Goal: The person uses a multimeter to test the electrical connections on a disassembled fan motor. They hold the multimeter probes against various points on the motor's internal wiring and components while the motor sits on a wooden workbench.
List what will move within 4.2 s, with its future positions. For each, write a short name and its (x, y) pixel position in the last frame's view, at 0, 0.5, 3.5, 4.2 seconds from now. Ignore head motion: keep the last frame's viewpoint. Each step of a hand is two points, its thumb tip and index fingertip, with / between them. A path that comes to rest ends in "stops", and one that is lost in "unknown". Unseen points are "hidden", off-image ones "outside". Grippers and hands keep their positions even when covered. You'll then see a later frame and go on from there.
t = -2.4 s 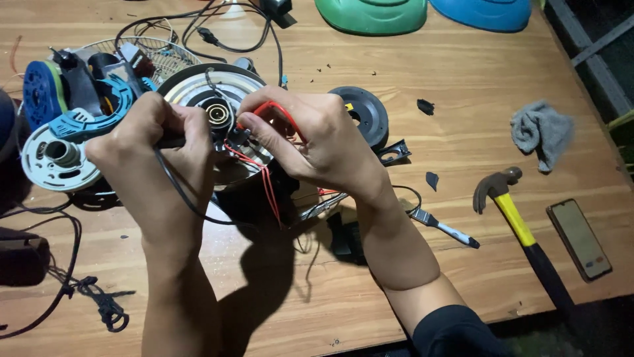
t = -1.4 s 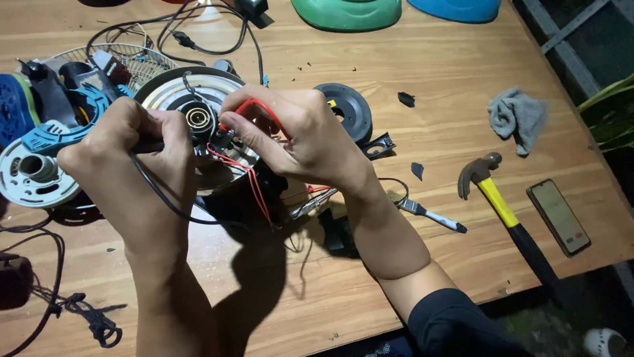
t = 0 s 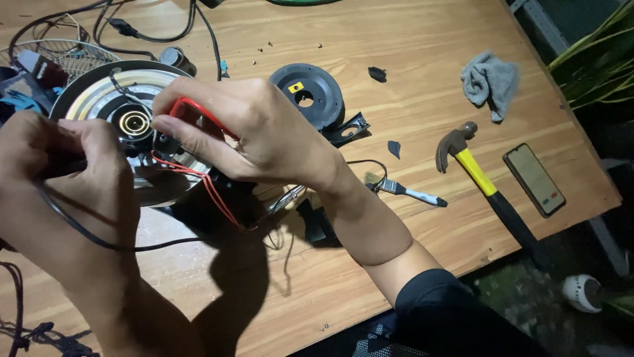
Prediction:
left hand: (65, 126)/(76, 169) (60, 124)/(69, 171) (65, 115)/(61, 150) (71, 122)/(81, 161)
right hand: (161, 129)/(163, 118) (166, 130)/(169, 122) (169, 126)/(173, 119) (148, 124)/(154, 117)

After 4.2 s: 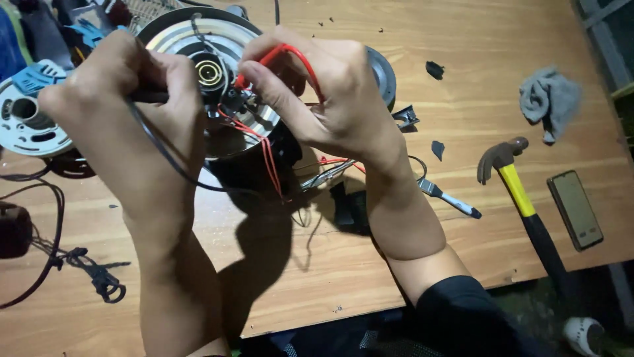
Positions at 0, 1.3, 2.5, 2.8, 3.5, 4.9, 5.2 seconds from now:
red multimeter probe: (262, 63) (258, 133) (263, 160) stops
black multimeter probe: (151, 96) (156, 94) (152, 92) (155, 89) (150, 96) (136, 98) (130, 97)
smartphone: (576, 209) (576, 209) (576, 209) (576, 209) (575, 207) (594, 157) (537, 108)
grey cloth: (550, 101) (550, 101) (550, 101) (550, 101) (550, 101) (550, 101) (514, 71)
left hand: (154, 59)/(158, 99) (158, 57)/(169, 95) (152, 55)/(153, 101) (156, 55)/(151, 98) (153, 60)/(157, 102) (146, 61)/(144, 109) (143, 63)/(140, 109)
right hand: (244, 70)/(245, 66) (258, 124)/(230, 102) (361, 179)/(356, 119) (512, 154)/(557, 121) (548, 193)/(600, 181) (572, 134)/(615, 141) (510, 95)/(537, 82)

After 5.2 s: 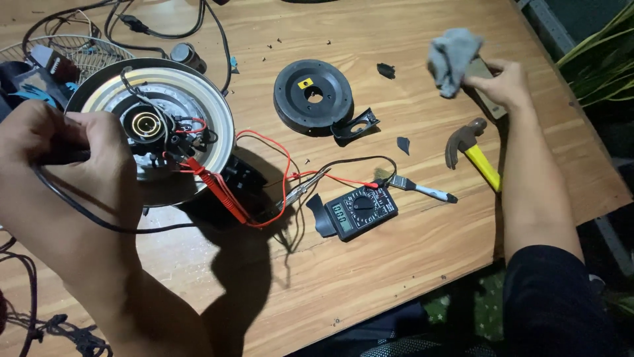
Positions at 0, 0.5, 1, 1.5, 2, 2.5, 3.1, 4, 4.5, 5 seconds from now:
red multimeter probe: (218, 190) (218, 190) (218, 190) (211, 201) (231, 222) hidden hidden hidden (273, 238) (272, 165)
black multimeter probe: (65, 157) (71, 155) (68, 153) (69, 146) (77, 147) (77, 151) (68, 151) (66, 149) (68, 150) (79, 149)
smartphone: (485, 87) (510, 96) (508, 101) stops
grey cloth: (453, 59) (437, 57) stops
left hand: (76, 121)/(77, 167) (80, 112)/(85, 162) (76, 115)/(85, 159) (71, 114)/(82, 145) (72, 111)/(65, 159) (75, 117)/(72, 164) (71, 120)/(76, 150) (81, 108)/(74, 139) (75, 109)/(68, 150) (81, 115)/(77, 159)
right hand: (459, 80)/(481, 63) (489, 77)/(524, 63) (320, 161)/(306, 130) (216, 181)/(182, 177) (218, 194)/(196, 200) (259, 236)/(268, 224) (266, 219)/(263, 221) (279, 227)/(283, 213) (280, 238)/(290, 225) (310, 194)/(269, 170)

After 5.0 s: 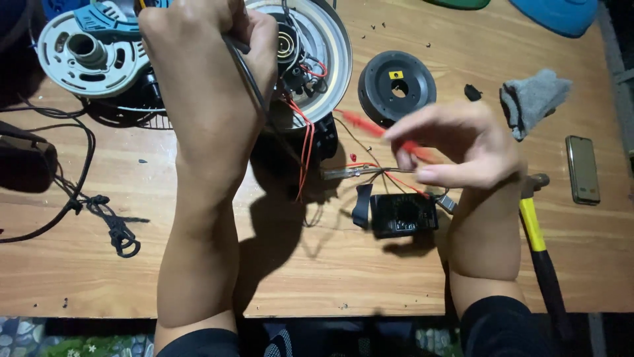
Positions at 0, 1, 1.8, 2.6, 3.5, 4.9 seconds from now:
red multimeter probe: (384, 134) (335, 80) (340, 59) (337, 56) (343, 54) (345, 51)
left hand: (252, 15)/(234, 54) (252, 14)/(238, 49) (252, 13)/(241, 50) (256, 10)/(246, 51) (262, 14)/(251, 51) (271, 24)/(262, 62)
right hand: (413, 175)/(387, 136) (330, 84)/(324, 73) (353, 58)/(339, 51) (358, 52)/(346, 50) (359, 50)/(349, 52) (362, 45)/(349, 51)

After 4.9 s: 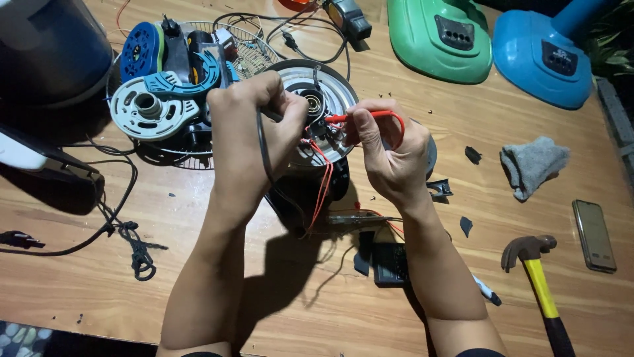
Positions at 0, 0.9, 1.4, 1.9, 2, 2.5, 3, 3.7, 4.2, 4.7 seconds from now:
red multimeter probe: (349, 117) (356, 126) stops
black multimeter probe: (270, 114) (280, 119) (279, 117) (280, 121) stops

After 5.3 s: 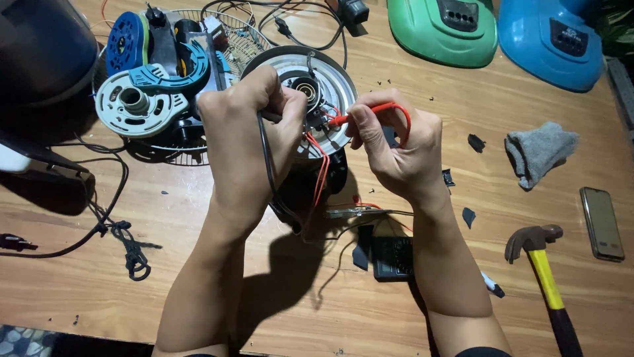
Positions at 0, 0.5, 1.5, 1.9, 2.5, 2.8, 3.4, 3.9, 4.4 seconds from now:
black multimeter probe: (270, 116) (275, 115) (277, 116) (275, 118) (286, 120) (281, 120) (282, 120) (286, 122) (292, 123)
left hand: (284, 88)/(271, 119) (287, 88)/(274, 117) (290, 89)/(279, 120) (289, 90)/(278, 121) (304, 92)/(286, 119) (295, 90)/(282, 118) (292, 89)/(280, 120) (308, 90)/(290, 119) (311, 94)/(290, 116)

